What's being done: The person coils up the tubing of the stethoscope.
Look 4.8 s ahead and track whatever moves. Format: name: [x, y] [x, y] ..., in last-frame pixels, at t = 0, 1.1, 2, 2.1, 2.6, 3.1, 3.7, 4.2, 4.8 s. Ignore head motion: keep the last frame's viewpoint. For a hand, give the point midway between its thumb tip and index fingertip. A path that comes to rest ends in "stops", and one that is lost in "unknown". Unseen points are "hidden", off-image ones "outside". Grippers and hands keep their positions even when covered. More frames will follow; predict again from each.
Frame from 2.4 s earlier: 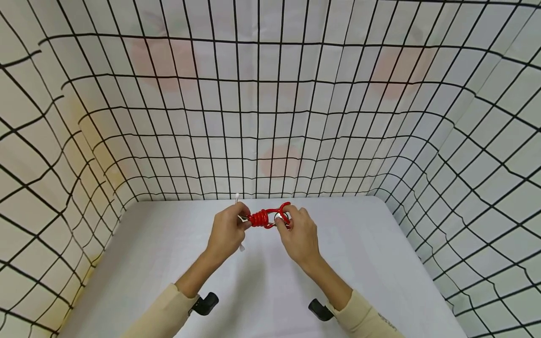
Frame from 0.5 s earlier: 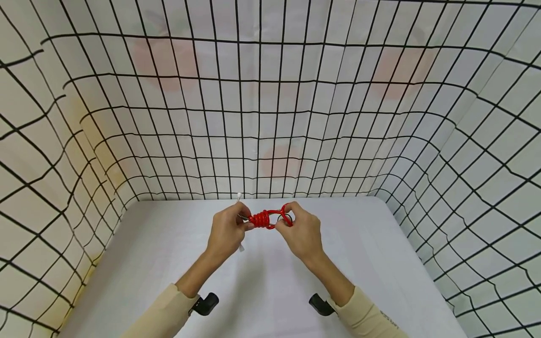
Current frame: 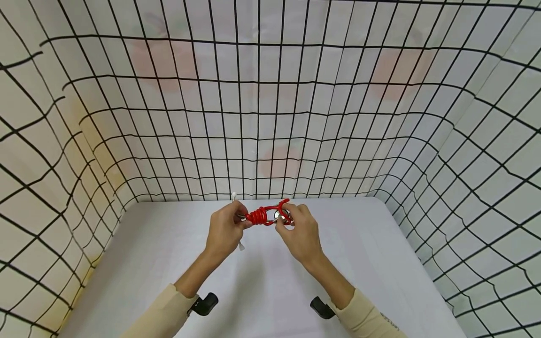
stethoscope with red tubing: [263, 216] [265, 219] [263, 220] [262, 219] [263, 222] [261, 223] [259, 225] [261, 227] [262, 238]
left hand: [254, 218] [255, 220] [253, 221] [252, 221] [254, 222] [251, 225] [248, 226] [251, 229] [251, 237]
right hand: [284, 214] [285, 219] [287, 215] [289, 214] [288, 221] [290, 222] [289, 223] [288, 221] [289, 233]

